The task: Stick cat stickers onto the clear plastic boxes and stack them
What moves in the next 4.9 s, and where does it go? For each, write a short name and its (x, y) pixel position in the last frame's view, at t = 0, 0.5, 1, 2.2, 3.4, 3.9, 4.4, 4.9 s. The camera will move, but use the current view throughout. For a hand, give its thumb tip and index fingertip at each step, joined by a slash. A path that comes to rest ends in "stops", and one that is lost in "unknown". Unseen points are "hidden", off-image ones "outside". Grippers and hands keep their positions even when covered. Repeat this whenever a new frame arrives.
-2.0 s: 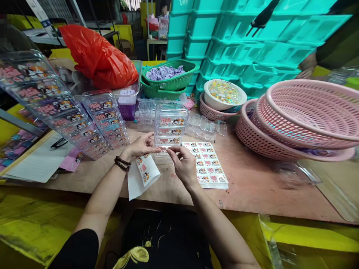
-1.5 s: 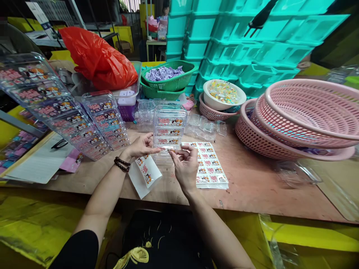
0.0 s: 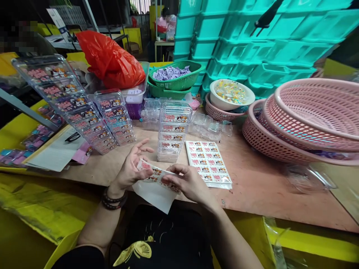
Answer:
white sticker backing sheet: (157, 189) (175, 200) (174, 197) (131, 186) (141, 177) stops
cat sticker: hidden hidden (173, 185) (167, 158) (170, 153) stops
left hand: (155, 171)/(151, 145) (174, 175)/(172, 176) (168, 183)/(170, 182) (158, 161)/(151, 139) (166, 154)/(161, 138) (165, 152)/(162, 138) (165, 152)/(162, 139) (164, 153)/(159, 138)
right hand: (162, 176)/(163, 180) (176, 175)/(178, 179) (184, 183)/(178, 184) (174, 156)/(176, 159) (174, 153)/(175, 156) (176, 153)/(178, 151) (177, 152)/(185, 153) (176, 154)/(183, 153)

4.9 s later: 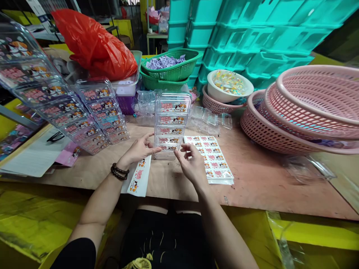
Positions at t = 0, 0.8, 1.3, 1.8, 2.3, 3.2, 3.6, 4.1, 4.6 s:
white sticker backing sheet: (137, 176) (164, 196) (168, 200) (151, 206) (110, 204) (136, 198) (138, 197) (140, 196) (141, 194)
cat sticker: hidden (166, 173) (166, 173) (181, 164) (166, 161) (166, 158) (164, 156) stops
left hand: (161, 149)/(155, 134) (162, 168)/(159, 168) (167, 169)/(164, 171) (146, 167)/(145, 177) (138, 156)/(134, 172) (160, 157)/(153, 157) (160, 156)/(154, 158) stops
right hand: (175, 151)/(181, 149) (164, 180)/(168, 175) (171, 175)/(173, 178) (192, 170)/(188, 171) (175, 159)/(174, 161) (171, 156)/(171, 160) (171, 156)/(170, 159) (171, 156)/(170, 159) (171, 157)/(176, 151)

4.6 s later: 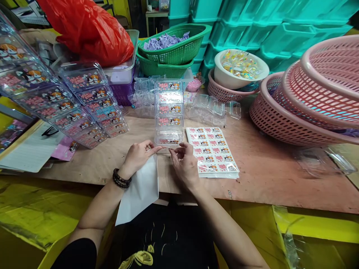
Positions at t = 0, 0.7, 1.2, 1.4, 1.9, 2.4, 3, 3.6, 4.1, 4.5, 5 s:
white sticker backing sheet: (141, 189) (147, 197) (165, 203) (173, 214) (194, 221) (274, 152) (239, 147) stops
cat sticker: hidden hidden hidden hidden (223, 227) outside (207, 203) (163, 161) (164, 157) stops
left hand: (160, 147)/(153, 151) (147, 149)/(141, 154) (159, 188)/(159, 173) (163, 186)/(163, 182) (174, 191)/(174, 186) (251, 155)/(247, 145) (194, 189)/(188, 174) (158, 163)/(147, 145) (161, 159)/(154, 133) (162, 156)/(155, 135) (162, 154)/(154, 135)
right hand: (172, 150)/(177, 144) (162, 175)/(167, 176) (171, 189)/(169, 195) (170, 190)/(167, 184) (226, 212)/(226, 215) (336, 259)/(343, 253) (206, 195)/(205, 173) (172, 162)/(171, 162) (170, 156)/(169, 156) stops

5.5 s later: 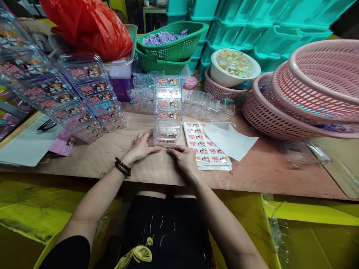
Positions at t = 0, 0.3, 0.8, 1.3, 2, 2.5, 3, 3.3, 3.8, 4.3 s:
left hand: (160, 148)/(153, 130) (160, 146)/(153, 131) (160, 146)/(154, 131) (159, 146)/(155, 131) (159, 148)/(155, 130) (162, 139)/(148, 115) (175, 132)/(163, 105) (173, 132)/(166, 112) (171, 131)/(164, 115) (171, 129)/(164, 117)
right hand: (168, 149)/(168, 148) (168, 148)/(167, 148) (169, 146)/(168, 148) (170, 147)/(177, 140) (171, 150)/(176, 132) unknown

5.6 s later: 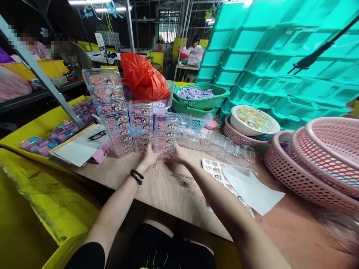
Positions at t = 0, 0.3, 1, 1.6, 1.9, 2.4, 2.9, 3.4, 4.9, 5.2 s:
single clear plastic box: (182, 171) (182, 171) (182, 171) (189, 180) (191, 187) (191, 191) (187, 190) (186, 190) (181, 190) (181, 189)
cat sticker: hidden hidden hidden (191, 185) (195, 192) (196, 197) (196, 198) (195, 197) (191, 199) (191, 198)
left hand: (166, 150)/(157, 139) (166, 149)/(158, 143) (160, 147)/(152, 140) (193, 190)/(184, 160) (196, 196)/(185, 169) (199, 205)/(182, 171) (199, 210)/(180, 172) (199, 209)/(180, 170) (196, 208)/(176, 176) (195, 207)/(176, 175)

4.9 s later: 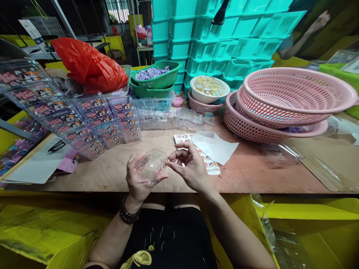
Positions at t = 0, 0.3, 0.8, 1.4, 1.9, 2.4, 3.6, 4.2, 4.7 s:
cat sticker: (159, 170) (159, 170) (159, 169) (157, 167) (156, 166) (154, 166) (155, 163) stops
left hand: (166, 176)/(142, 156) (165, 176)/(142, 156) (165, 175)/(141, 156) (165, 175)/(139, 154) (162, 173)/(138, 154) (162, 172)/(137, 155) (158, 173)/(139, 154) (159, 169)/(148, 154) (161, 168)/(148, 155)
right hand: (165, 162)/(176, 148) (165, 162)/(177, 147) (166, 161)/(176, 149) (165, 161)/(164, 157) (163, 160)/(164, 157) (161, 160)/(163, 157) (163, 157)/(166, 159) (163, 156)/(160, 152) (166, 155)/(162, 159)

